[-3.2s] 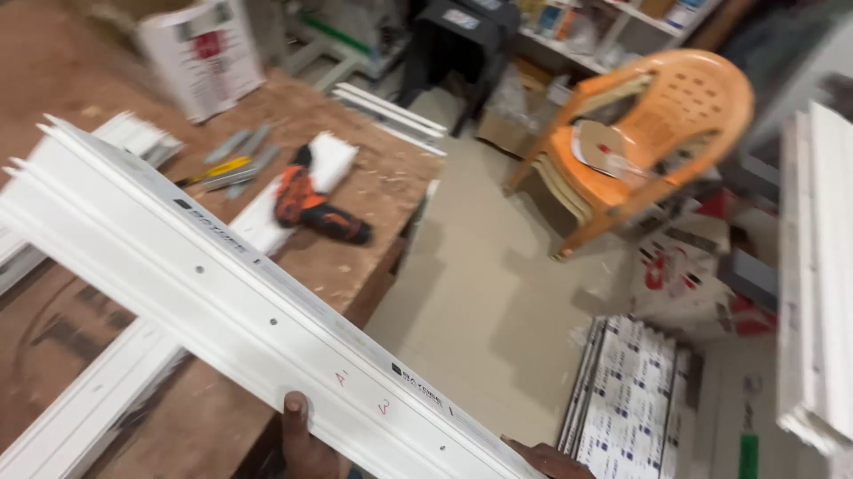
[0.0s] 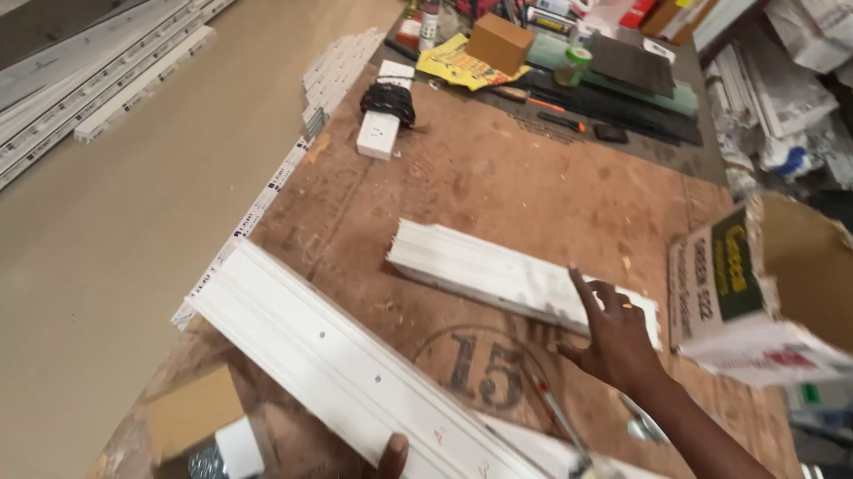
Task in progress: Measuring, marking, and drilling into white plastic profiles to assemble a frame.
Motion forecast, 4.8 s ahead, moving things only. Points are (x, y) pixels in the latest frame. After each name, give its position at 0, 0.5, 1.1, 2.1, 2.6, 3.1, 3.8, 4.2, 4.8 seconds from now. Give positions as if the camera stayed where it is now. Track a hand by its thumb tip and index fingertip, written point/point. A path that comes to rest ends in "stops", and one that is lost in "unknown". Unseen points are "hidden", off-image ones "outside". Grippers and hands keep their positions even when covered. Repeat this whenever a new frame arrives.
white plastic profile with screws (marked A1): hidden hidden (394, 347) (530, 280) stops
white plastic profile (marked A2): (520, 279) (539, 309) (641, 273) hidden (520, 362) (493, 349) (499, 354) (512, 367) (517, 383)
right hand: (559, 352)/(573, 265) (540, 329)/(537, 256) (627, 323)/(661, 236) unknown

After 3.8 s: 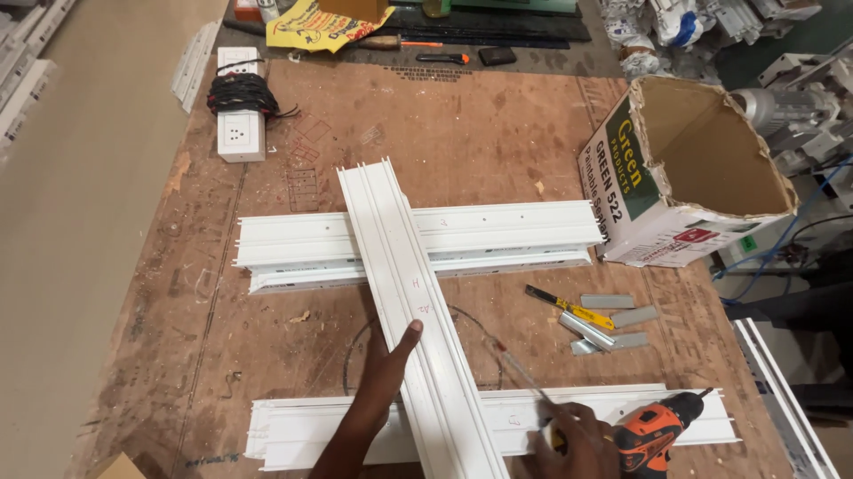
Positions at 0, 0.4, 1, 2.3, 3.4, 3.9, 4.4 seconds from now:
white plastic profile (marked A2): (416, 317) (427, 330) (419, 342) (434, 347) stops
yellow and blue tape measure: (554, 436) (568, 440) (583, 466) stops
silver metal reinforcement strip: (586, 331) (586, 331) (586, 331) outside outside outside hidden
left hand: (420, 322)/(402, 309) (432, 335)/(384, 324) (388, 441)/(359, 414) (447, 458)/(412, 411) (459, 478)/(418, 413) stops
right hand: (536, 439)/(547, 408) (554, 453)/(574, 415) (613, 419)/(618, 394) outside outside outside outside

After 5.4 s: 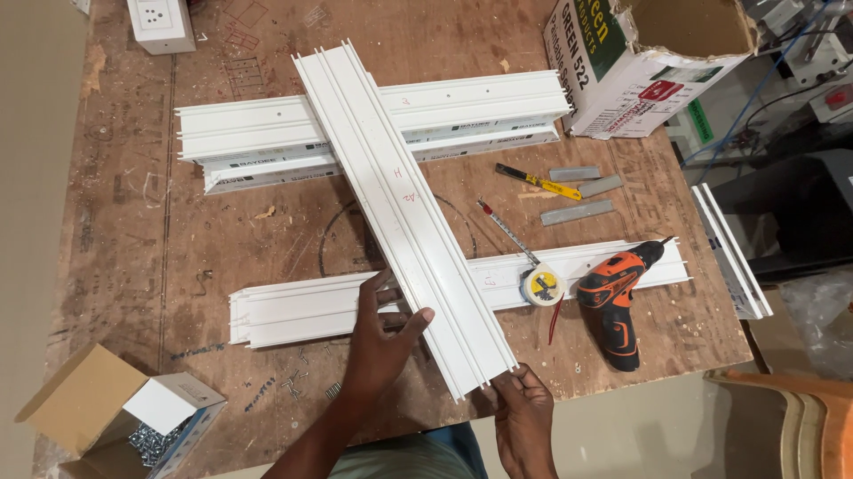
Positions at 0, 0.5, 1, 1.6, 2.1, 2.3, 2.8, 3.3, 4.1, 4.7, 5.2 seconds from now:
yellow and blue tape measure: (541, 286) (541, 286) (541, 286) (541, 286) (541, 286) (541, 286) (541, 286) (541, 286) (564, 326) (594, 439) outside
left hand: (431, 314)/(390, 269) (431, 313)/(391, 269) (427, 315)/(385, 275) (418, 324)/(379, 286) (421, 326)/(380, 286) (421, 326)/(379, 289) (382, 356)/(356, 319) (272, 397)/(268, 374) (315, 382)/(311, 362) (429, 315)/(431, 292) (458, 325)/(449, 291)
right hand: (498, 372)/(500, 370) (497, 368)/(499, 368) (497, 375)/(500, 356) (494, 367)/(497, 349) (496, 365)/(495, 347) (496, 368)/(494, 353) (517, 361)/(508, 357) (551, 311)/(576, 298) (558, 333)/(579, 297) (614, 442)/(599, 405) outside/(563, 461)

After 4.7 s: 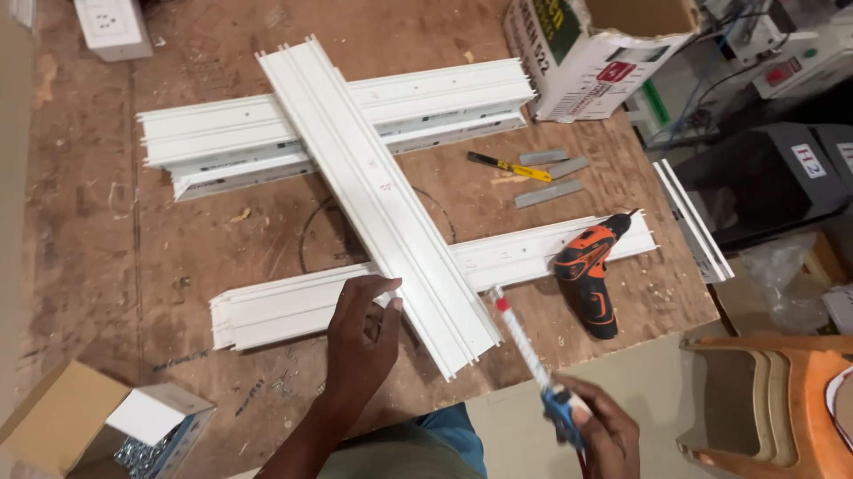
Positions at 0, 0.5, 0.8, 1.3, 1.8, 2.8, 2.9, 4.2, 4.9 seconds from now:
yellow and blue tape measure: (564, 412) (553, 473) (547, 466) (537, 448) (518, 409) (517, 408) (515, 405) (501, 386) (556, 460)
left hand: (397, 305)/(398, 283) (426, 312)/(415, 280) (421, 314)/(411, 283) (422, 312)/(412, 283) (422, 313)/(412, 284) (427, 314)/(415, 284) (427, 315)/(415, 285) (426, 320)/(415, 291) (341, 359)/(339, 332)
right hand: (582, 413)/(567, 381) (549, 474)/(541, 443) (546, 462)/(538, 434) (534, 439)/(525, 413) (510, 397)/(501, 375) (515, 393)/(506, 372) (512, 387)/(503, 367) (506, 370)/(525, 346) (568, 450)/(566, 445)

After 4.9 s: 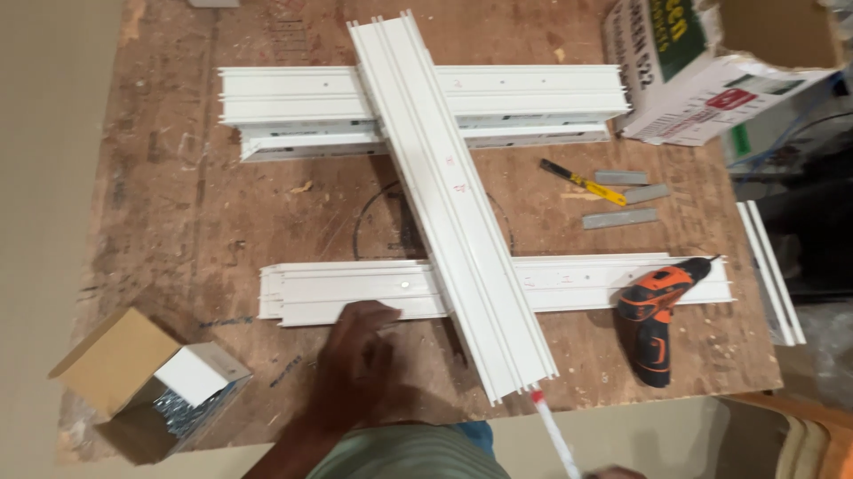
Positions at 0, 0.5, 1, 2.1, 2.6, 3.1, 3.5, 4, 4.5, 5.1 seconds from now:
yellow and blue tape measure: (576, 474) (571, 437) (551, 414) (556, 407) (556, 403) (557, 401) (557, 401) (555, 404) (553, 402) (609, 356)
small metal screw: hidden hidden hidden hidden hidden hidden (490, 278) (499, 260) (501, 263) hidden
left hand: (395, 342)/(397, 316) (343, 360)/(344, 344) (428, 354)/(418, 335) (338, 363)/(334, 358) (417, 345)/(420, 336) (466, 337)/(471, 328) (477, 291)/(487, 281) (500, 272)/(509, 215) (497, 269)/(514, 214) (495, 273)/(516, 228)
right hand: (589, 466)/(588, 460) (592, 429)/(601, 406) (565, 398)/(578, 368) (572, 392)/(586, 371) (573, 389)/(590, 369) (576, 392)/(593, 368) (574, 390)/(593, 371) (571, 391)/(592, 377) (567, 389)/(589, 375) (617, 353)/(651, 342)

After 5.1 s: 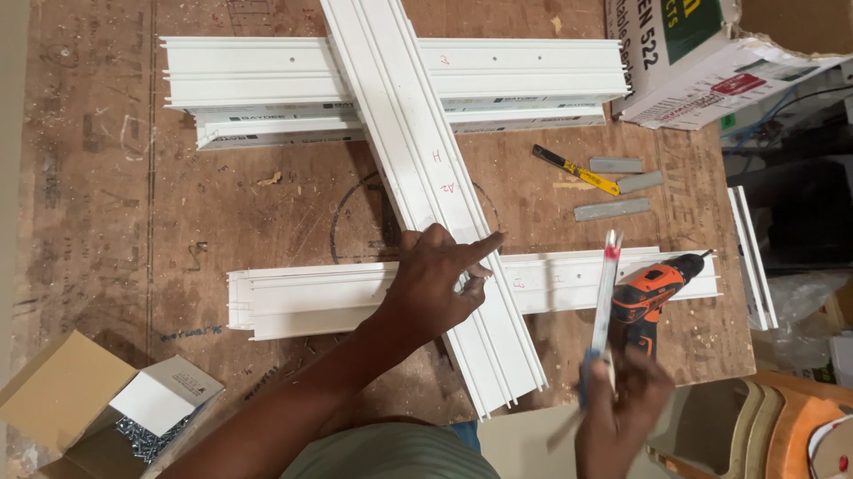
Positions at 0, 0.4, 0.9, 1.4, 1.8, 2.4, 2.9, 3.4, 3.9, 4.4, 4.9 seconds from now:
yellow and blue tape measure: (594, 378) (557, 280) (556, 287) (556, 287) (556, 287) (556, 287) (556, 287) hidden hidden hidden hidden
orange and black cordless drill: (644, 299) (644, 299) (648, 296) (646, 294) (710, 321) (618, 304) (603, 279) (619, 280) (610, 276) (596, 278) (592, 277)
left hand: (476, 287)/(501, 240) (475, 291)/(498, 237) (476, 290)/(497, 242) (475, 290)/(496, 244) (476, 289)/(499, 243) (474, 287)/(500, 241) (479, 294)/(502, 241) (615, 299)/(632, 232) (631, 314)/(657, 261) (607, 315)/(639, 182) (595, 311)/(622, 186)
right hand: (600, 368)/(633, 354) (535, 282)/(580, 249) (619, 320)/(681, 280) (621, 320)/(688, 278) (660, 347)/(679, 274) (582, 351)/(574, 278) (575, 330)/(543, 276) (564, 330)/(569, 295) (572, 336)/(574, 290) (561, 328)/(552, 284) (566, 330)/(559, 283)

